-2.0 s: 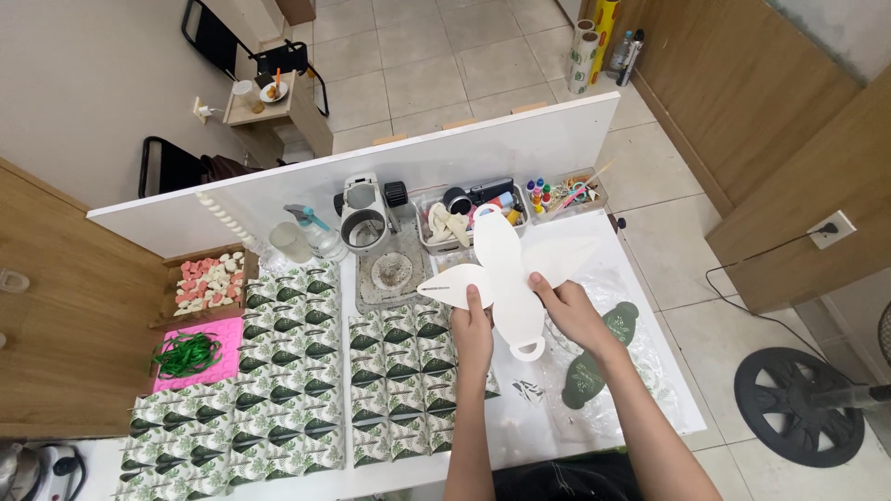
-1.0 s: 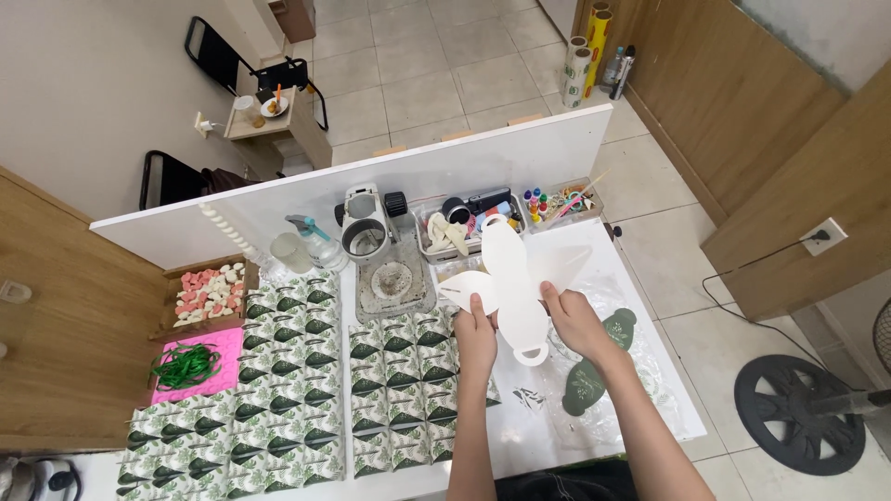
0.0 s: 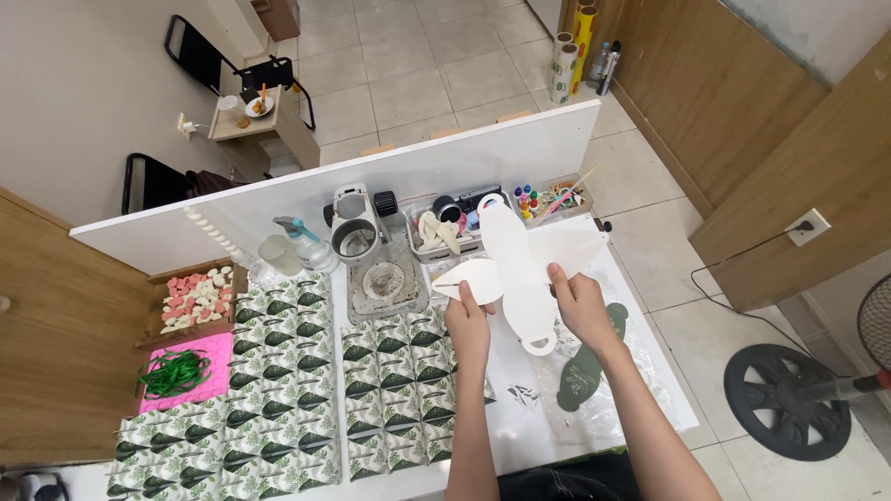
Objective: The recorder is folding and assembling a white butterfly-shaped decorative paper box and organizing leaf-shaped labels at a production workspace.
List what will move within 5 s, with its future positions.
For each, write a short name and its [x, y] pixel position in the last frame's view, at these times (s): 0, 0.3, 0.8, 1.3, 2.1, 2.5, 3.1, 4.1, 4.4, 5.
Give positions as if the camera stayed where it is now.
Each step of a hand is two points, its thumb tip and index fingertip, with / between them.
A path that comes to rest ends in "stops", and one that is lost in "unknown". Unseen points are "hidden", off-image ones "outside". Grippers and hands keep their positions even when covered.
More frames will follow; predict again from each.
white butterfly-shaped paper box blank: [519, 274] [518, 278] [522, 278] [509, 286] [507, 287] [501, 284] [498, 276] [521, 371] [522, 357] [498, 288]
left hand: [462, 283]/[488, 301] [468, 282]/[480, 291] [467, 286]/[482, 318] [450, 291]/[467, 309] [452, 291]/[470, 306] [443, 291]/[465, 304] [442, 288]/[467, 300] [481, 373]/[479, 358] [484, 348]/[480, 318] [482, 292]/[484, 287]
right hand: [552, 266]/[556, 297] [549, 266]/[557, 300] [560, 268]/[571, 306] [548, 276]/[557, 307] [548, 277]/[553, 297] [548, 271]/[551, 291] [555, 261]/[541, 287] [543, 347]/[537, 345] [543, 335]/[559, 343] [524, 290]/[525, 298]

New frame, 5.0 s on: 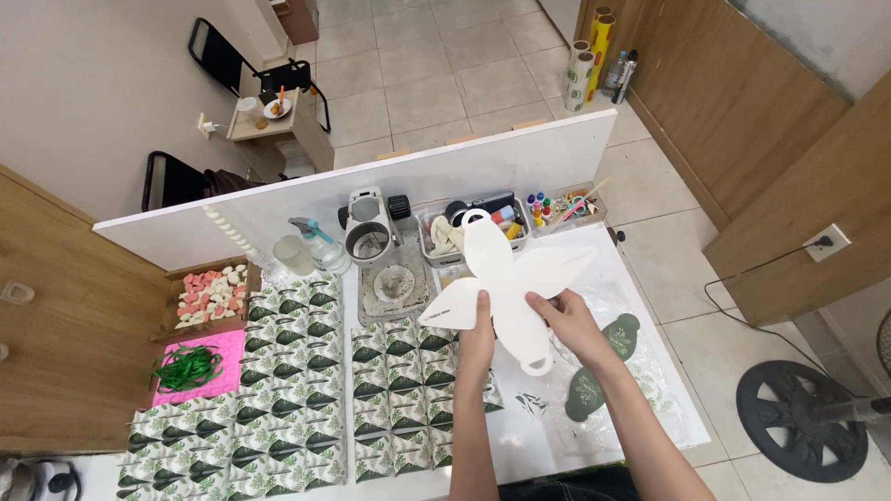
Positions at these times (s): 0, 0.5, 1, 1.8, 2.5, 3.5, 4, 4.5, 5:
white butterfly-shaped paper box blank: [507, 292] [516, 287] [521, 288] [558, 290] [567, 278] [551, 291] stops
left hand: [491, 296]/[493, 292] [484, 293]/[500, 294] [499, 300]/[513, 314] [536, 301]/[546, 308] [550, 291]/[565, 308] [526, 294]/[550, 310] [524, 298]/[539, 326] [520, 295]/[531, 303] [521, 298]/[529, 301]
right hand: [533, 296]/[534, 303] [542, 291]/[534, 306] [551, 287]/[545, 312] [584, 285]/[569, 300] [593, 278]/[586, 312] [574, 290]/[582, 324] [569, 289]/[588, 321] [574, 279]/[568, 297] [574, 282]/[565, 296]

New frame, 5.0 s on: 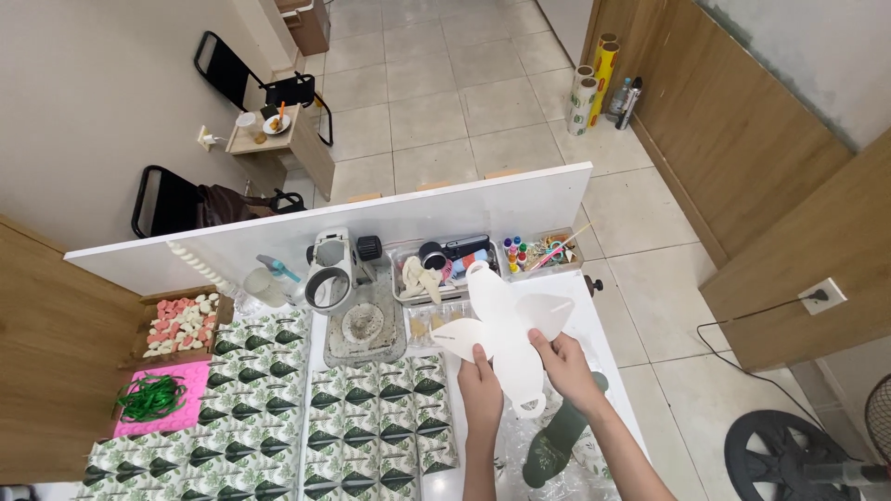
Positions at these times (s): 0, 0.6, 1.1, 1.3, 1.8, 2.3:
left hand: [477, 346]/[489, 347] [469, 344]/[485, 345] [472, 342]/[489, 348] [458, 341]/[475, 343] [462, 345]/[469, 345] [442, 344]/[459, 357]
right hand: [532, 332]/[525, 345] [548, 323]/[547, 349] [559, 320]/[551, 336] [564, 320]/[555, 336] [559, 317]/[551, 343] [561, 306]/[549, 308]

